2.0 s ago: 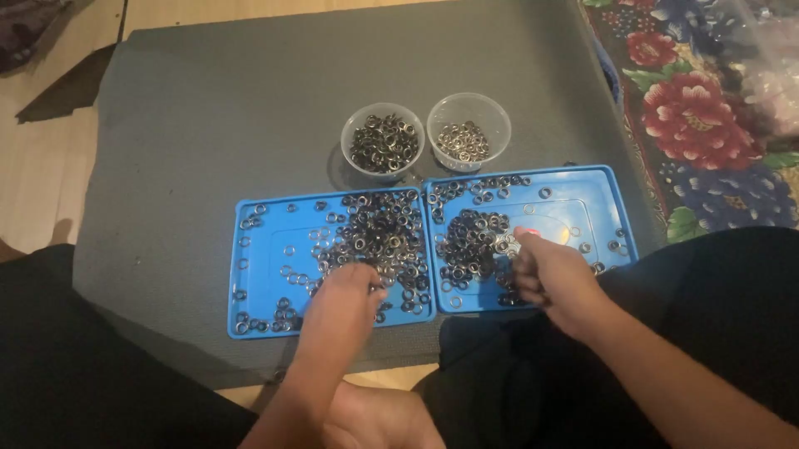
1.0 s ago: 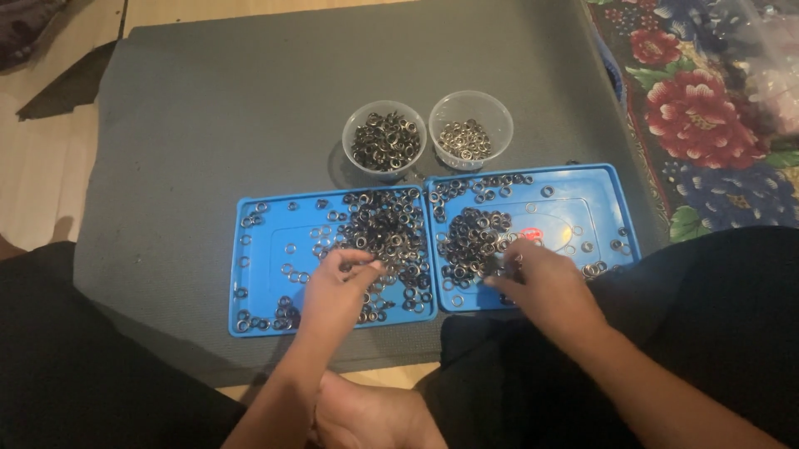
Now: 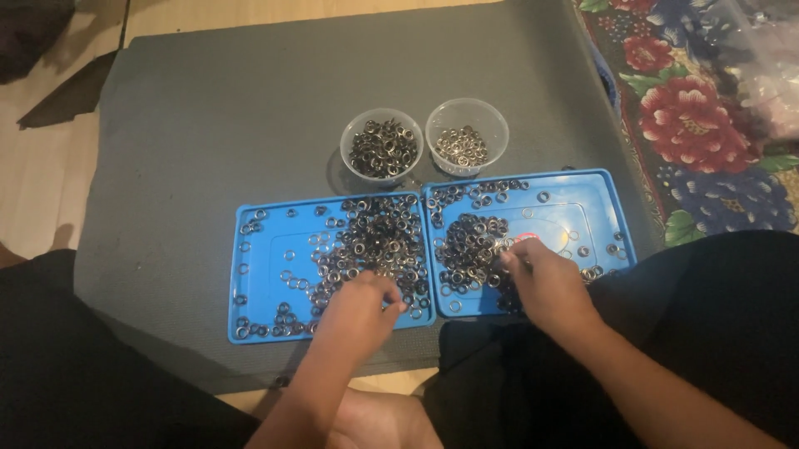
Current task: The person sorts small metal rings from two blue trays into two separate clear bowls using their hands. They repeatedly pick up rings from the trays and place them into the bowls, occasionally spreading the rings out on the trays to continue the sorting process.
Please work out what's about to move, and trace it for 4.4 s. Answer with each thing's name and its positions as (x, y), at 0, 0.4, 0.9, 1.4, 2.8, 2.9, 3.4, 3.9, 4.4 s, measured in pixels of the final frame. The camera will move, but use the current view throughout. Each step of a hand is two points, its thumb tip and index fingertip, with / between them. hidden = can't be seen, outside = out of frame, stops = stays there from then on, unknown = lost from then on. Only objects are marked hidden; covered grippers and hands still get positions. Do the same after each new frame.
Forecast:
left hand: (397, 312)/(394, 308) (400, 310)/(392, 299) (384, 268)/(383, 286) (453, 286)/(444, 263) (470, 291)/(458, 277) (462, 292)/(457, 281) (470, 299)/(460, 289) (421, 278)/(416, 271) (376, 198)/(380, 191)
right hand: (507, 258)/(511, 258) (493, 289)/(500, 267) (497, 271)/(504, 267) (491, 265)/(482, 276) (484, 259)/(501, 276) (473, 281)/(479, 284) (484, 283)/(481, 296) (494, 276)/(495, 268) (507, 281)/(501, 276)

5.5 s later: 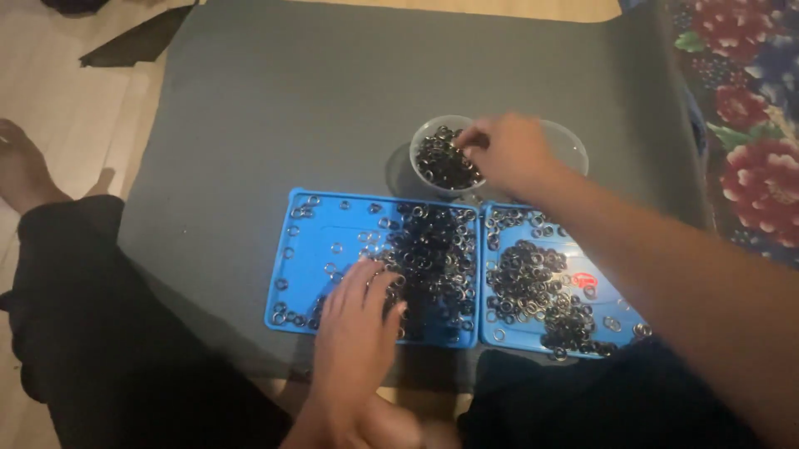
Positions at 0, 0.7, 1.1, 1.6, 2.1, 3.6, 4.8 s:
larger pile of mixed metal rings: (422, 264) (422, 264) (422, 264) (422, 264) (415, 266) (345, 255) (334, 252)
smaller pile of mixed metal rings: (537, 292) (537, 292) (537, 292) (533, 286) (543, 286) (595, 281) (627, 274)
left hand: (399, 311)/(393, 277) (421, 327)/(407, 281) (417, 310)/(416, 283) (432, 290)/(410, 264) (462, 319)/(465, 274) (436, 259)/(423, 219) (427, 291)/(407, 247)
right hand: (473, 153)/(462, 145) (515, 194)/(499, 176) (557, 341)/(571, 294) (541, 310)/(546, 288) (509, 303)/(503, 264) (544, 252)/(544, 219) (557, 297)/(568, 260)

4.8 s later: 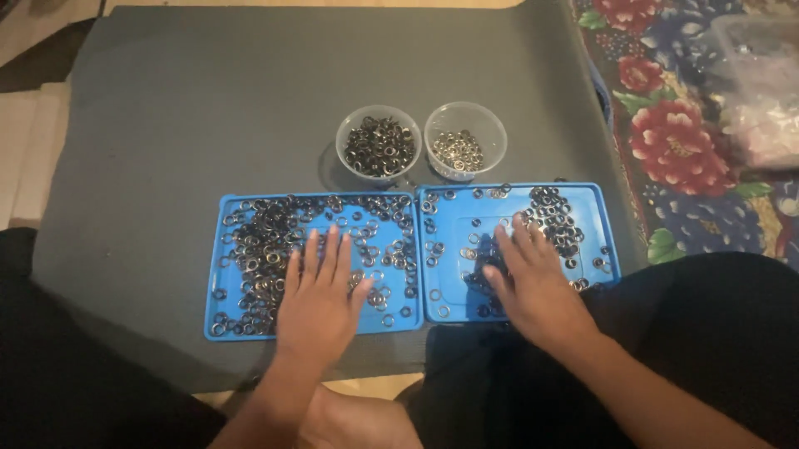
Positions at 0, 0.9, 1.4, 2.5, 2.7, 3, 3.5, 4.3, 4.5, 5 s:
larger pile of mixed metal rings: (271, 253) (274, 273) stops
left hand: (368, 279)/(346, 240) (350, 302)/(343, 279) (349, 303)/(342, 276) (349, 301)/(344, 279) (348, 302)/(343, 278) (343, 301)/(344, 292) (336, 299)/(333, 288) (350, 311)/(353, 305) (359, 307)/(361, 293) (384, 319)/(381, 304)
right hand: (488, 267)/(498, 232) (520, 280)/(504, 273) (502, 261)/(517, 223) (483, 286)/(529, 243) (492, 265)/(540, 233) (495, 293)/(489, 269) (505, 292)/(501, 280) (500, 297)/(495, 287) (507, 292)/(503, 282) (493, 302)/(488, 291)

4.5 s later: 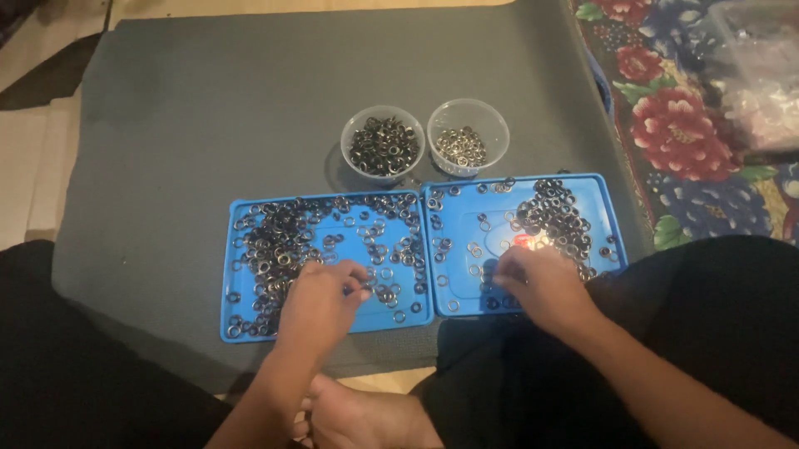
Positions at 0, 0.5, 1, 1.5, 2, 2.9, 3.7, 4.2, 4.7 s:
left hand: (361, 301)/(363, 288) (386, 312)/(382, 298) (396, 314)/(396, 298) (409, 316)/(410, 312) (394, 307)/(395, 285) (395, 319)/(401, 300) (417, 316)/(412, 305) (407, 310)/(409, 300) (473, 135)/(469, 123)
right hand: (507, 284)/(502, 273) (493, 293)/(488, 283) (489, 272)/(488, 260) (478, 277)/(480, 268) (499, 277)/(495, 261) (483, 285)/(482, 265) (484, 288)/(486, 274) (488, 284)/(487, 277) (494, 293)/(491, 286)

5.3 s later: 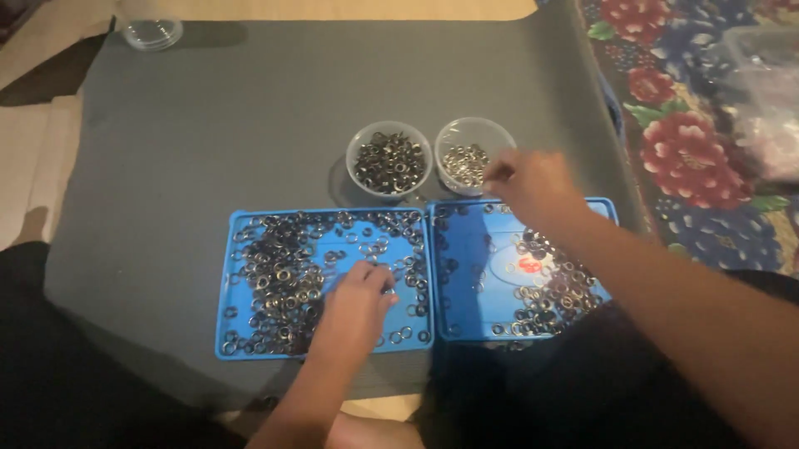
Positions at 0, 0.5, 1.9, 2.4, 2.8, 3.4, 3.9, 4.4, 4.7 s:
left hand: (394, 300)/(390, 289) (397, 296)/(395, 290) (346, 285)/(349, 274) (367, 313)/(368, 285) (356, 302)/(357, 293) (361, 322)/(356, 295) (351, 318)/(350, 312) (360, 317)/(358, 300) (357, 322)/(355, 312)
right hand: (496, 185)/(490, 177) (499, 166)/(495, 158) (504, 292)/(489, 282) (502, 296)/(487, 284) (502, 296)/(489, 282) (500, 293)/(489, 284) (511, 293)/(500, 283) (472, 295)/(468, 283) (467, 295)/(470, 294)

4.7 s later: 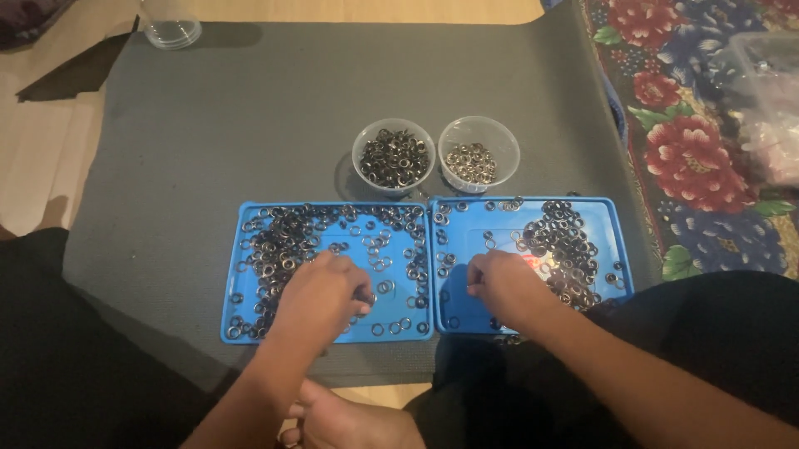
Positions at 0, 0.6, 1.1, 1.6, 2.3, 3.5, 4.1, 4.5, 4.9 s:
left hand: (363, 313)/(361, 302) (356, 323)/(356, 318) (369, 327)/(361, 315) (366, 312)/(360, 309) (362, 277)/(356, 271) (408, 258)/(403, 248) (477, 148)/(467, 141) (383, 282)/(386, 281) (364, 325)/(370, 313)
right hand: (471, 290)/(475, 288) (474, 294)/(478, 286) (392, 297)/(396, 290) (397, 295)/(392, 286) (390, 270)/(390, 266) (489, 215)/(494, 205) (517, 160)/(505, 154) (531, 269)/(520, 263) (511, 318)/(510, 310)

